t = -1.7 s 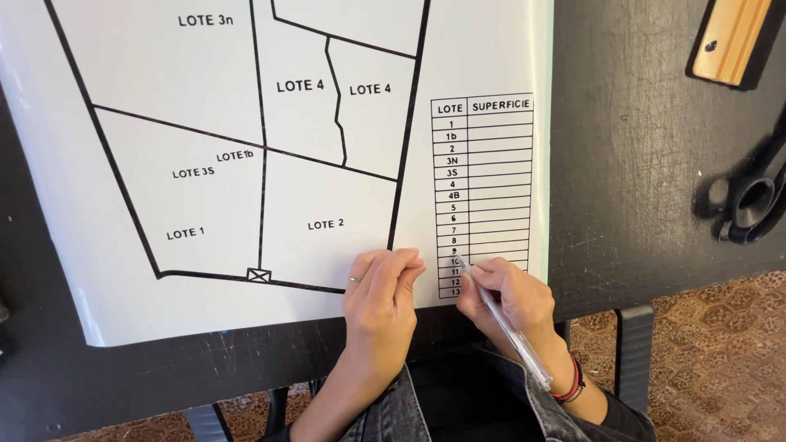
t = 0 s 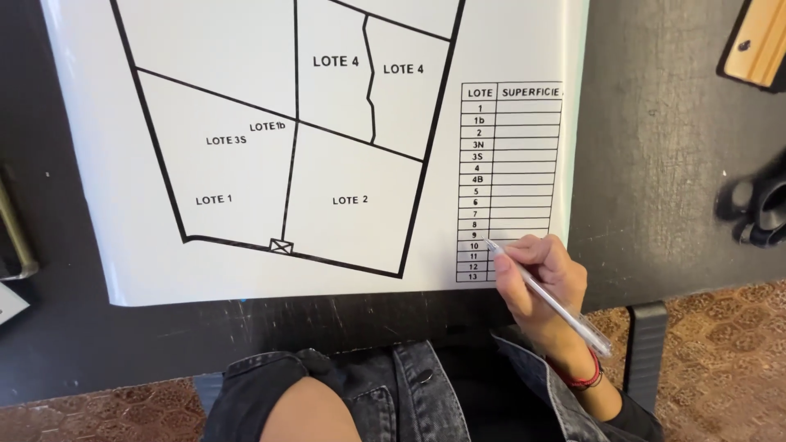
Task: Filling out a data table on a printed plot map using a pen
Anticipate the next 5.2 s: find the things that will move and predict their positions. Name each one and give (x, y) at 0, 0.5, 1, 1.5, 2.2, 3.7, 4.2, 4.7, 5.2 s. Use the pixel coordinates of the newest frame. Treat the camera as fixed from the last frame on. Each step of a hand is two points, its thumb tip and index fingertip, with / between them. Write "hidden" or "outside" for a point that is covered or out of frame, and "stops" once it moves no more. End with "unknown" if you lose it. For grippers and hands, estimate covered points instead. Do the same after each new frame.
clear plastic pen: (550, 298) (548, 297) (551, 289) (524, 312) (517, 308) (513, 306) (514, 305) (513, 305) (583, 287)
right hand: (499, 253)/(513, 257) (497, 253)/(511, 256) (514, 245)/(529, 235) (485, 257)/(501, 259) (482, 251)/(495, 256) (482, 254)/(492, 258) (483, 252)/(493, 256) (482, 252)/(492, 253) (538, 238)/(551, 256)

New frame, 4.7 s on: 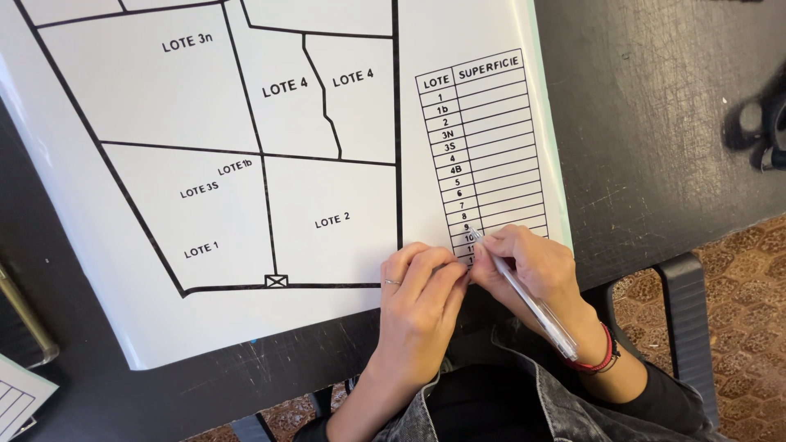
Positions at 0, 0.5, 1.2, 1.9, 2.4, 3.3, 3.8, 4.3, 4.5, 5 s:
clear plastic pen: (524, 296) (592, 263) (590, 276) (541, 275) (564, 271) (539, 289) stops
left hand: (465, 267)/(462, 269) (479, 261)/(463, 230) (473, 264)/(468, 247) (450, 256)/(450, 258) (456, 253)/(449, 254) (465, 257)/(460, 234) stops
right hand: (481, 247)/(491, 246) (532, 221)/(551, 237) (514, 249)/(530, 257) (492, 238)/(504, 225) (510, 235)/(518, 231) (487, 250)/(494, 247) stops

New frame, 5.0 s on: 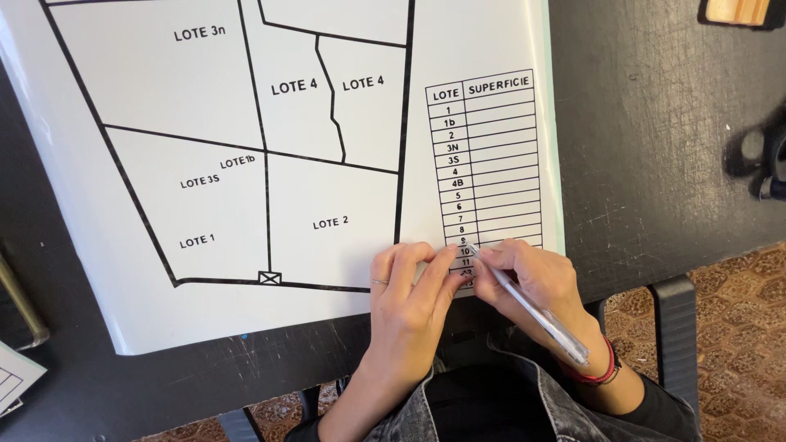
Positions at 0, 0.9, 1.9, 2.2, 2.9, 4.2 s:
clear plastic pen: (528, 303) (530, 303) (531, 300) (538, 302) (537, 300) (551, 299)

